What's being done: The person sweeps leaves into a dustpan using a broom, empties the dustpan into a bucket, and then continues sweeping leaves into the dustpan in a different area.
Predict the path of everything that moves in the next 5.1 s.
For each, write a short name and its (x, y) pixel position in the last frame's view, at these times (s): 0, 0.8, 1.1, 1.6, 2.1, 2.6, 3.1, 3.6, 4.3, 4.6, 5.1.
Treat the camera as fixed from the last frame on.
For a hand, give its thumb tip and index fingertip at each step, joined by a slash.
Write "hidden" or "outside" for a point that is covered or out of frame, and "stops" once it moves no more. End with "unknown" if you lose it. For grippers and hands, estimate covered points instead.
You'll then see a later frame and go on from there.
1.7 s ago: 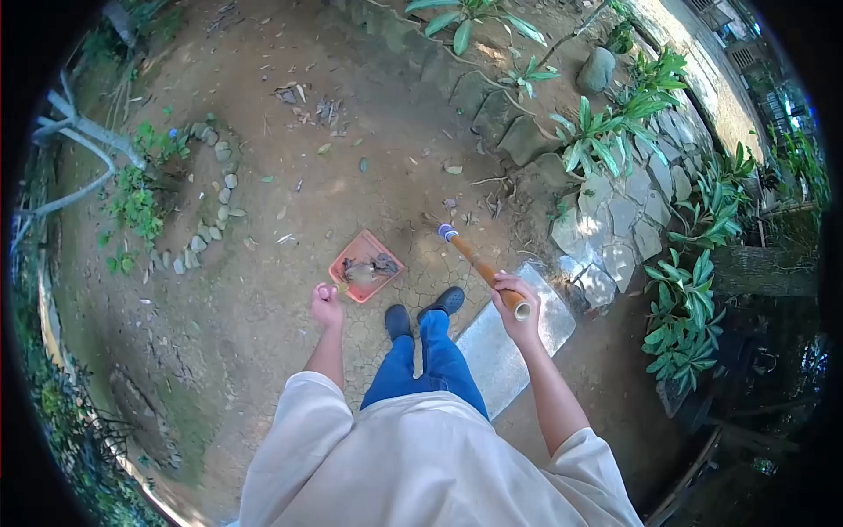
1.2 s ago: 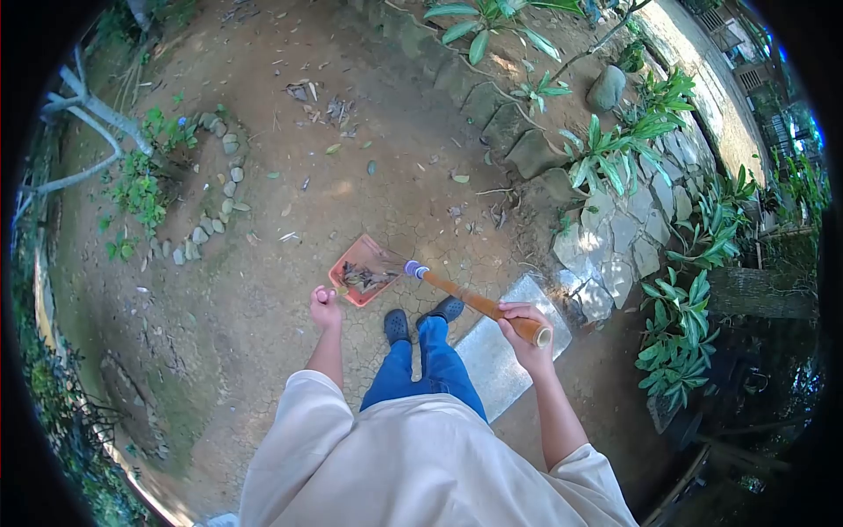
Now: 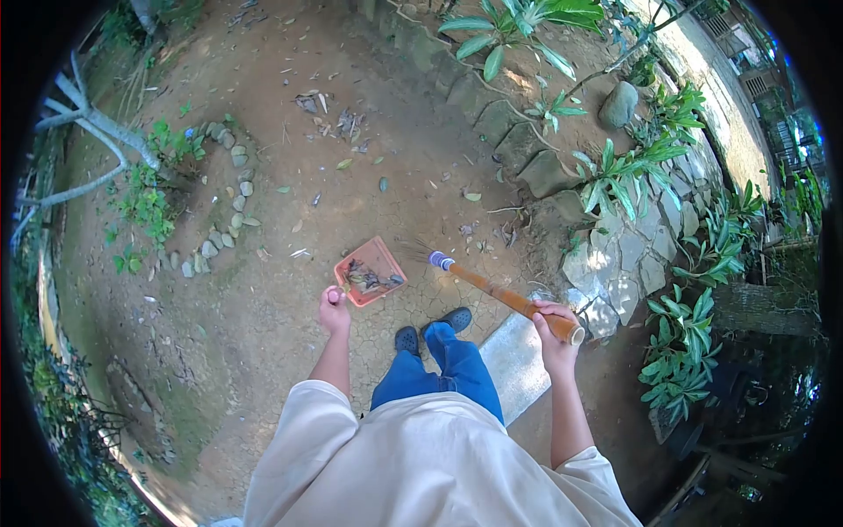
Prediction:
bamboo-handled broom: (493, 289) (497, 237) (490, 246) (544, 234) (526, 248) (547, 247) (518, 238) (532, 232) (505, 223) (527, 236) (574, 257)
orange long-handled dustpan: (369, 271) (379, 246) (377, 244) (407, 224) (427, 221) (422, 222) (407, 220) (409, 219) (407, 217) (410, 215) (442, 217)
left hand: (342, 295)/(333, 287) (352, 271)/(341, 263) (348, 265)/(337, 258) (373, 241)/(364, 231) (399, 236)/(395, 224) (386, 232)/(378, 223) (380, 232)/(372, 220) (374, 230)/(366, 218) (375, 232)/(366, 221) (377, 229)/(368, 218) (412, 226)/(407, 214)
right hand: (535, 316)/(540, 313) (517, 263)/(522, 258) (528, 268)/(534, 263) (561, 265)/(568, 261) (546, 276)/(551, 273) (567, 277)/(573, 274) (527, 265)/(531, 262) (553, 262)/(559, 259) (522, 252)/(527, 246) (550, 265)/(557, 260) (582, 287)/(588, 284)

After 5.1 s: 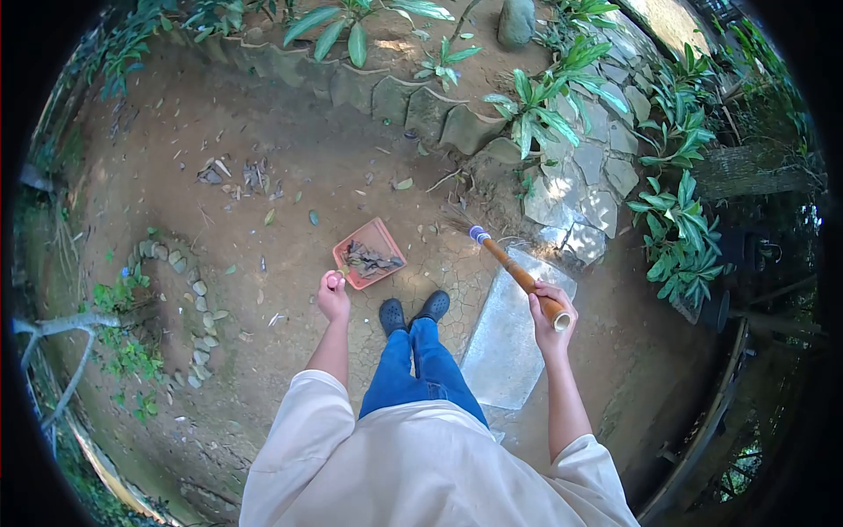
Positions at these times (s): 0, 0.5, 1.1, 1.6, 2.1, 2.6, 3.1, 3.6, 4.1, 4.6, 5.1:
bamboo-handled broom: (511, 266) (498, 293) (510, 261) (489, 282) (537, 271) (521, 266) (537, 270) (511, 251) (526, 262) (518, 205) (524, 211)
orange long-handled dustpan: (367, 254) (384, 251) (384, 251) (382, 249) (394, 244) (409, 237) (410, 234) (407, 232) (402, 233) (403, 218) (404, 211)
left hand: (343, 280)/(332, 271) (357, 273)/(347, 264) (359, 277)/(349, 268) (359, 274)/(348, 264) (372, 268)/(363, 257) (386, 256)/(376, 244) (382, 253)/(372, 243) (381, 252)/(371, 242) (373, 252)/(363, 242) (374, 237)/(364, 229) (374, 235)/(363, 227)
right hand: (532, 298)/(537, 293) (529, 322)/(535, 316) (529, 292)/(535, 287) (517, 308)/(523, 304) (563, 301)/(568, 298) (535, 297)/(540, 293) (560, 304)/(567, 301) (523, 285)/(527, 280) (555, 300)/(563, 296) (525, 245)/(530, 240) (554, 245)/(561, 241)

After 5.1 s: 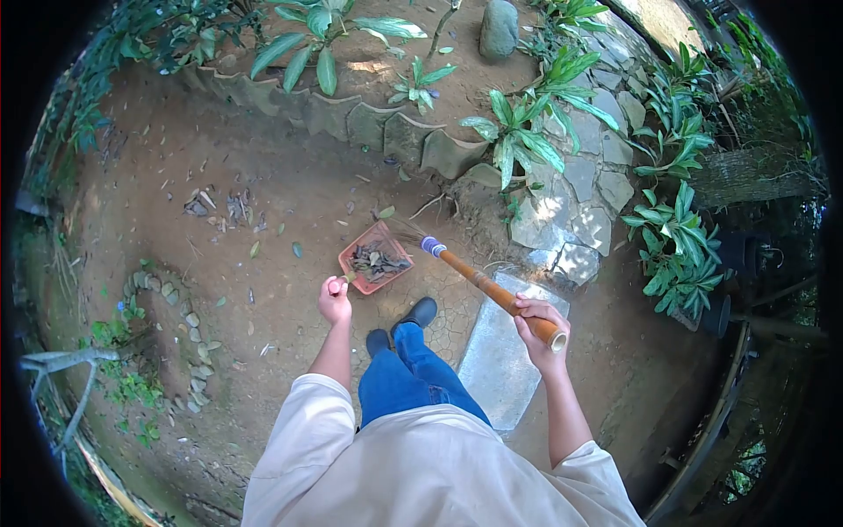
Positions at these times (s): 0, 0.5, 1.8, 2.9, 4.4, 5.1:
bamboo-handled broom: (482, 282) (477, 266) (430, 312) (436, 251) (465, 216) (462, 211)
orange long-handled dustpan: (374, 258) (358, 264) (334, 283) (337, 281) (363, 259) (359, 271)
left hand: (345, 284)/(333, 277) (326, 292)/(315, 285) (315, 311)/(304, 303) (320, 307)/(306, 304) (350, 295)/(335, 294) (350, 303)/(332, 302)
right hand: (515, 318)/(522, 315) (503, 303)/(510, 299) (452, 340)/(453, 337) (476, 279)/(480, 275) (508, 230)/(514, 222) (493, 231)/(496, 224)

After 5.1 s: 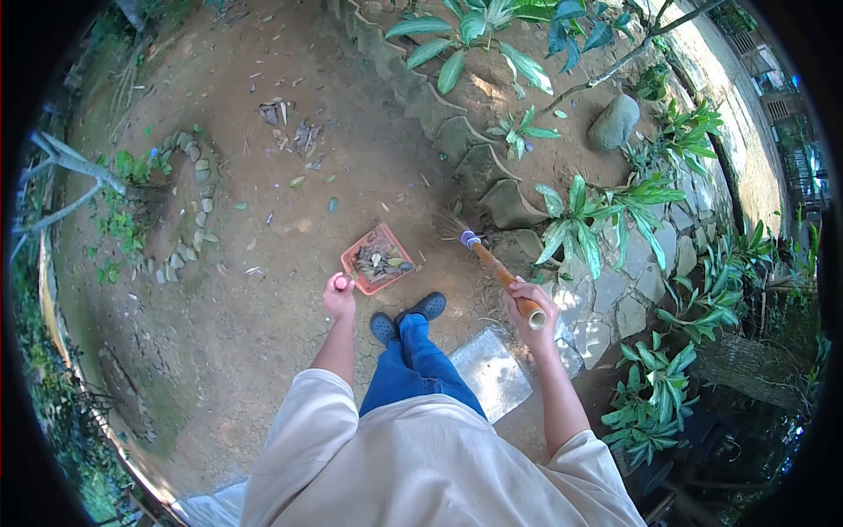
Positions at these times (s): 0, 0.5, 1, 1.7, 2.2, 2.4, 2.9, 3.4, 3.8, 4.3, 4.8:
bamboo-handled broom: (497, 267) (505, 263) (485, 277) (430, 244) (423, 289) (428, 280) (362, 266) (350, 294) (334, 256) (299, 205) (294, 271)
orange long-handled dustpan: (377, 260) (370, 264) (368, 270) (347, 272) (344, 276) (338, 279) (317, 293) (310, 298) (296, 302) (286, 300) (282, 303)
left hand: (352, 281)/(339, 271) (347, 289)/(335, 280) (344, 294)/(332, 285) (329, 301)/(315, 294) (324, 308)/(311, 302) (317, 315)/(303, 311) (304, 330)/(291, 328) (298, 336)/(286, 334) (287, 339)/(275, 339) stops
right hand: (511, 299)/(516, 295) (525, 298)/(532, 297) (522, 303)/(529, 299) (447, 271)/(451, 267) (465, 311)/(469, 305) (468, 299)/(473, 293) (391, 291)/(390, 285) (392, 308)/(390, 303) (373, 266)/(373, 260) (327, 222)/(324, 218) (326, 270)/(323, 265)

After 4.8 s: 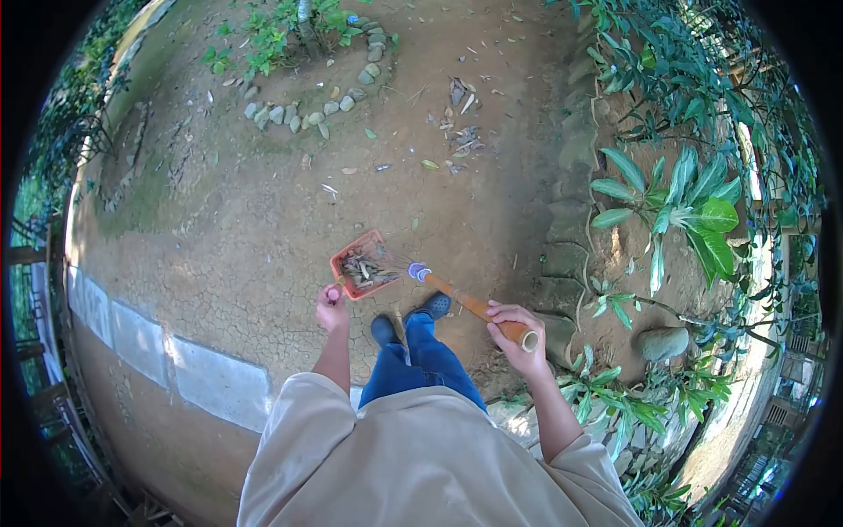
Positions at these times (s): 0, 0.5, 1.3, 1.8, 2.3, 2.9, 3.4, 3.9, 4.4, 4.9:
bamboo-handled broom: (464, 299) (481, 288) (447, 317) (434, 338) (433, 335) (397, 348) (413, 338) (388, 318) (335, 175) (301, 125)
orange long-handled dustpan: (365, 265) (359, 278) (345, 292) (343, 298) (343, 301) (338, 305) (334, 309) (315, 299) (281, 248) (267, 212)
left hand: (343, 295)/(331, 287) (328, 308)/(318, 301) (321, 322)/(310, 314) (321, 327)/(311, 319) (318, 330)/(308, 321) (316, 334)/(305, 327) (310, 335)/(299, 329) (285, 324)/(274, 320) (261, 277)/(250, 274) (250, 234)/(240, 232)
right hand: (491, 325)/(495, 322) (502, 315)/(507, 312) (482, 348)/(489, 346) (444, 359)/(448, 358) (463, 355)/(468, 354) (420, 369)/(423, 367) (439, 361)/(444, 359) (417, 340)/(422, 337) (355, 189)/(357, 183) (311, 147)/(311, 139)

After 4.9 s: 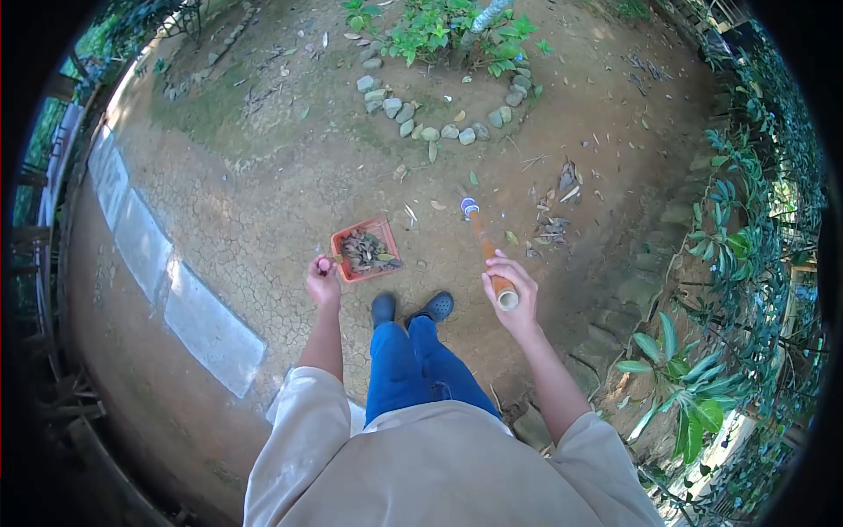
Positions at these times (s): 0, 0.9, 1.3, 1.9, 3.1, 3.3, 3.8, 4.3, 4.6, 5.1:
bamboo-handled broom: (485, 242) (455, 271) (417, 297) (441, 292) (529, 240) (544, 183) (495, 99) (524, 120) (518, 110) (479, 135)
orange long-handled dustpan: (365, 250) (352, 247) (349, 245) (352, 249) (386, 214) (399, 198) (406, 173) (394, 184) (380, 186) (363, 179)
left hand: (336, 264)/(325, 255) (315, 263)/(305, 254) (315, 263)/(307, 252) (318, 266)/(309, 255) (340, 227)/(329, 217) (347, 213)/(335, 204) (357, 203)/(342, 196) (345, 203)/(332, 195) (340, 204)/(327, 197) (337, 202)/(326, 194)
right hand: (484, 277)/(491, 273) (471, 309)/(478, 305) (424, 329)/(430, 327) (445, 328)/(450, 328) (550, 280)/(560, 281) (560, 222)/(569, 223) (505, 138)/(507, 128) (547, 151)/(551, 141) (529, 143)/(534, 134) (506, 176)/(510, 168)

